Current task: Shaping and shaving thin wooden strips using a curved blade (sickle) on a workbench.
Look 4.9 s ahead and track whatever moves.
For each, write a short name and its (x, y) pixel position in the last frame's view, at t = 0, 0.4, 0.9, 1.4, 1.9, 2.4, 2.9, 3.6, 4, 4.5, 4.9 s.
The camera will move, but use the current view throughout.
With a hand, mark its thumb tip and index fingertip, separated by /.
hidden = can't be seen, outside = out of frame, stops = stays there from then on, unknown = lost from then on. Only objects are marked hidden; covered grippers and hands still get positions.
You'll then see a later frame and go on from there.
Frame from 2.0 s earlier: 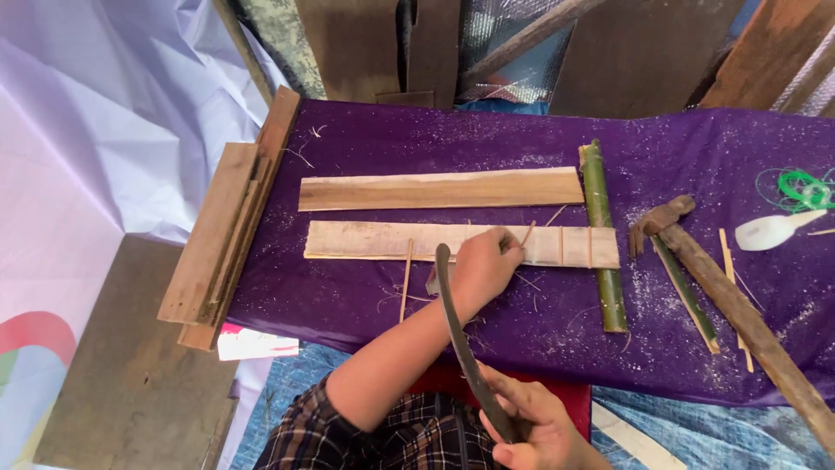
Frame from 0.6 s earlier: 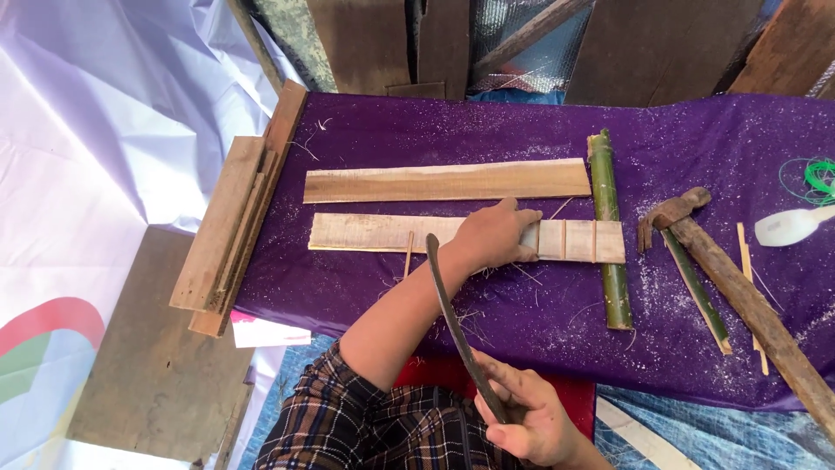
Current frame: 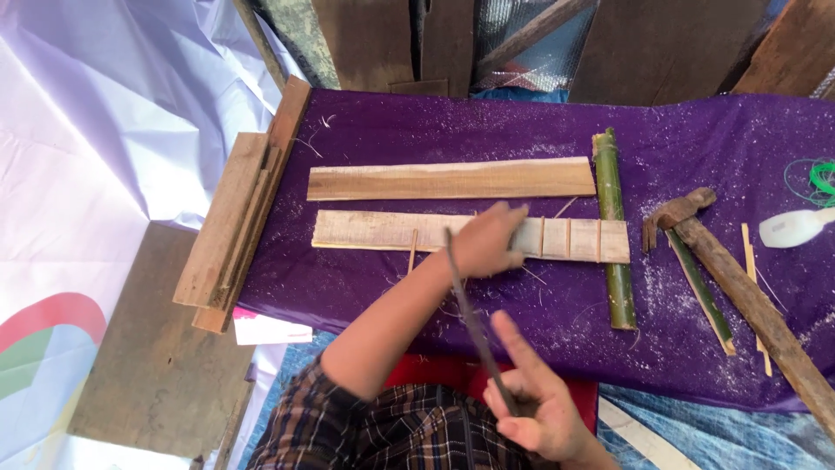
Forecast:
curved sickle: (484, 352) (512, 322) (496, 324) (463, 336) (505, 323) (433, 337) (442, 334) (443, 336) (436, 336) (417, 341) (481, 322)
thin bamboo strip: (516, 270) (493, 295) (469, 305) (478, 294) (445, 316) (451, 300) (446, 298) (442, 294) (446, 303) (434, 298) (428, 302)
left hand: (524, 258)/(531, 211) (473, 310)/(503, 294) (446, 310)/(460, 306) (440, 321)/(462, 309) (403, 338)/(428, 325) (416, 324)/(440, 309) (411, 323)/(427, 313) (410, 322)/(424, 313) (413, 330)/(423, 327) (407, 316)/(422, 313) (393, 331)/(417, 319)
right hand: (493, 423)/(502, 321) (505, 350)/(501, 281) (490, 361)/(486, 292) (460, 377)/(473, 293) (495, 346)/(504, 283) (436, 379)/(474, 285) (441, 380)/(476, 280) (444, 378)/(475, 281) (441, 379)/(475, 283) (426, 389)/(464, 288) (473, 351)/(503, 263)

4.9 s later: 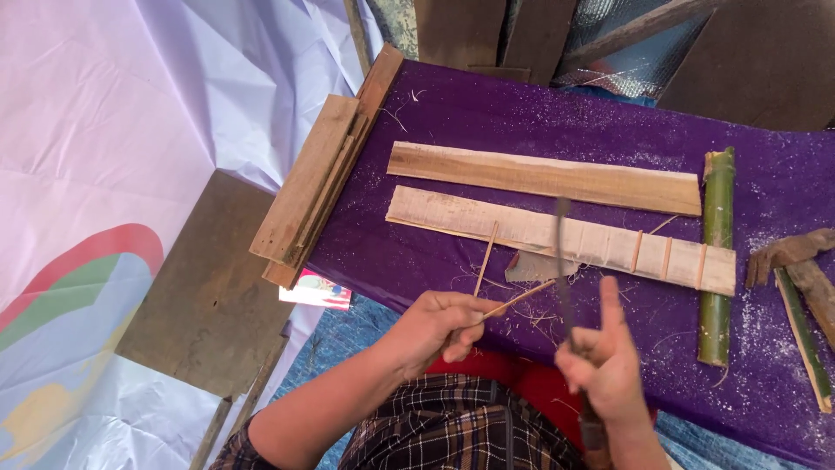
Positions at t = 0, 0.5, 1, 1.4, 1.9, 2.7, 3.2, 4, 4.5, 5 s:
curved sickle: (570, 329) (584, 329) (512, 336) (573, 326) (520, 333) (581, 335) (578, 338) (602, 335) (577, 335) (607, 332)
thin bamboo strip: (519, 299) (511, 303) (529, 303) (503, 315) (521, 310) (512, 319) (526, 321) (507, 297) (515, 299) (513, 304)
left hand: (478, 322)/(504, 314) (473, 322)/(498, 312) (491, 326)/(503, 325) (458, 338)/(484, 323) (475, 334)/(503, 325) (464, 331)/(495, 327) (485, 329)/(506, 325) (535, 301)/(540, 302) (544, 302)/(546, 303) (544, 326)/(547, 329)
right hand: (557, 357)/(605, 273) (570, 350)/(618, 272) (514, 380)/(558, 289) (559, 346)/(609, 268) (516, 380)/(561, 285) (573, 370)/(570, 295) (572, 371)/(569, 305) (595, 369)/(586, 297) (571, 373)/(567, 303) (595, 363)/(595, 300)

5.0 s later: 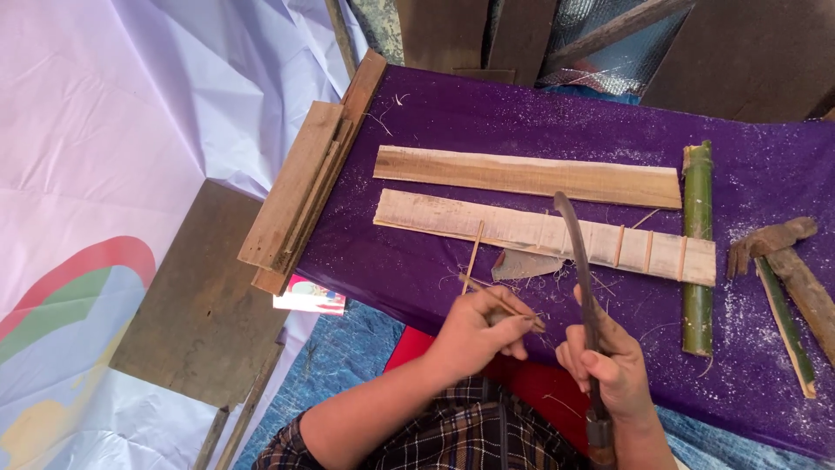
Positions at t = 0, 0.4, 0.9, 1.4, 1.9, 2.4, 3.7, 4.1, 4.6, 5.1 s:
curved sickle: (590, 324) (551, 333) (558, 326) (550, 328) (543, 327) (537, 328) (534, 330) (543, 329) (765, 330) (756, 324)
thin bamboo strip: (498, 300) (517, 305) (533, 300) (535, 302) (527, 300) (522, 298) (528, 290) (530, 291) (582, 230) (593, 221)
left hand: (528, 320)/(532, 324) (509, 328)/(488, 347) (497, 275)/(517, 302) (524, 301)/(533, 311) (524, 290)/(543, 298) (508, 293)/(523, 304) (525, 282)/(530, 293) (516, 294)/(525, 291) (585, 227)/(576, 234) (596, 223)/(586, 214)
right hand: (579, 355)/(578, 293) (545, 378)/(546, 284) (553, 357)/(553, 285) (547, 358)/(545, 287) (539, 356)/(536, 285) (532, 354)/(528, 283) (526, 342)/(524, 281) (536, 341)/(528, 280) (746, 392)/(727, 285) (747, 382)/(715, 293)

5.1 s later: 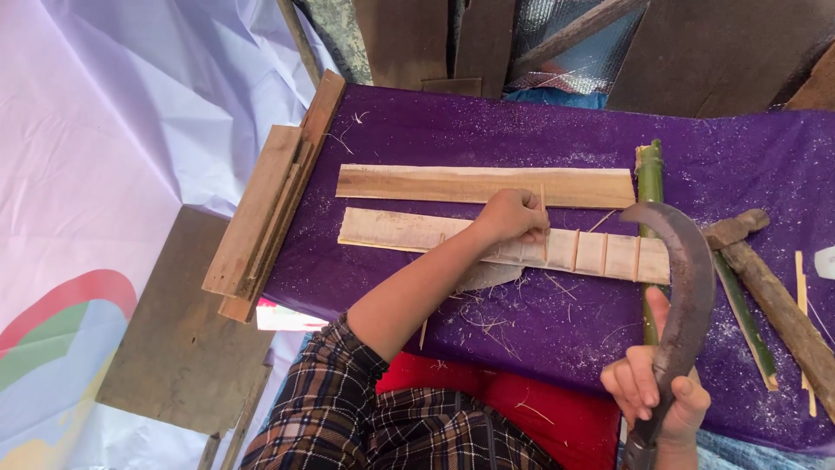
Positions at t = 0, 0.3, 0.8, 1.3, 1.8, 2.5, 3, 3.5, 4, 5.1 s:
curved sickle: (686, 321) (665, 313) (643, 304) (641, 306) (648, 311) (664, 322) (664, 321) (663, 320) (659, 319) (655, 318)
thin bamboo strip: (544, 225) (544, 222) (546, 224) (544, 224) (546, 230) (545, 242) (548, 237) (543, 236) (543, 240) (548, 243)
left hand: (548, 227)/(536, 219) (550, 229)/(551, 202) (542, 225)/(541, 215) (546, 218)/(541, 214) (552, 220)/(543, 214) (547, 218)/(543, 225) (562, 214)/(542, 228) (556, 217)/(540, 218) (553, 215)/(553, 191) (555, 213)/(554, 210)
right hand: (677, 380)/(652, 291) (658, 364)/(638, 286) (637, 345)/(620, 277) (635, 346)/(618, 278) (641, 353)/(622, 282) (658, 366)/(636, 291) (657, 364)/(636, 291) (656, 365)/(635, 292) (652, 364)/(632, 291) (649, 364)/(629, 291)

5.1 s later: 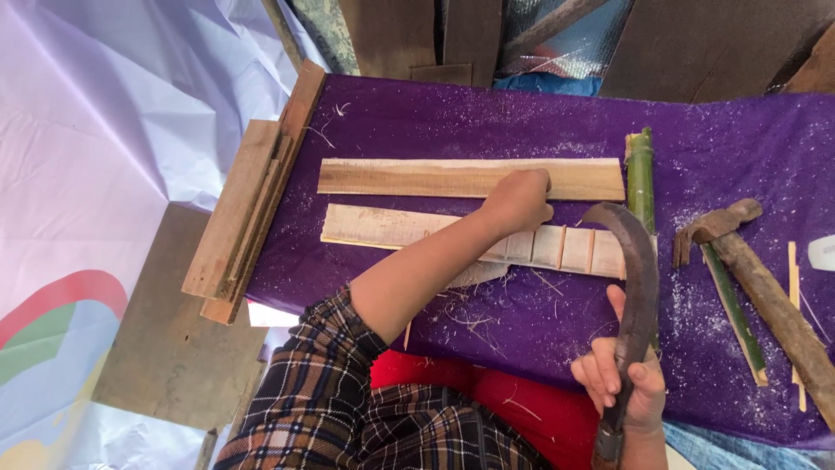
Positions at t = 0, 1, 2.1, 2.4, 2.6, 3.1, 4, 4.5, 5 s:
curved sickle: (638, 319) (629, 321) (629, 323) (628, 323) (628, 323) (628, 322) (632, 324) (521, 336) (499, 339)
thin bamboo strip: (534, 238) (534, 237) (532, 237) (533, 236) (533, 236) (533, 236) (540, 231) (499, 274) (499, 283)
left hand: (541, 207)/(539, 204) (544, 219)/(543, 200) (531, 219)/(545, 222) (528, 218)/(544, 218) (529, 219)/(544, 219) (526, 217)/(542, 220) (526, 224)/(526, 210) (496, 278)/(466, 243) (484, 286)/(456, 281)
right hand: (630, 367)/(613, 289) (623, 360)/(605, 285) (624, 361)/(604, 287) (622, 361)/(604, 285) (622, 361)/(604, 285) (621, 361)/(603, 285) (627, 369)/(590, 287) (506, 358)/(505, 280) (488, 353)/(491, 279)

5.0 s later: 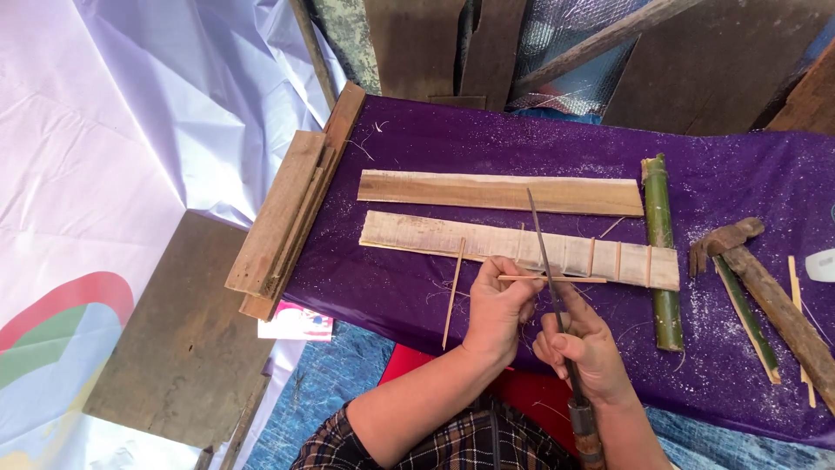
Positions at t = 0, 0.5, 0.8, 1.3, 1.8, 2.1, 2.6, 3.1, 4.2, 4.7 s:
curved sickle: (560, 326) (547, 329) (539, 326) (528, 324) (521, 318) (521, 318) (516, 321) (511, 322) (552, 316) (535, 320)
thin bamboo strip: (553, 278) (548, 278) (544, 284) (533, 284) (512, 301) (508, 301) (509, 317) (500, 308) (532, 284) (513, 289)
left hand: (538, 281)/(512, 277) (526, 282)/(530, 281) (524, 284)/(526, 285) (513, 283)/(517, 285) (506, 284)/(514, 289) (502, 290)/(511, 303) (497, 306)/(506, 318) (487, 299)/(499, 306) (504, 288)/(498, 278) (499, 295)/(496, 292)
right hand: (551, 339)/(549, 273) (535, 337)/(547, 266) (531, 337)/(544, 274) (519, 335)/(532, 276) (512, 333)/(517, 287) (510, 331)/(515, 287) (507, 342)/(514, 301) (500, 342)/(507, 290) (553, 323)/(523, 278) (530, 330)/(510, 289)

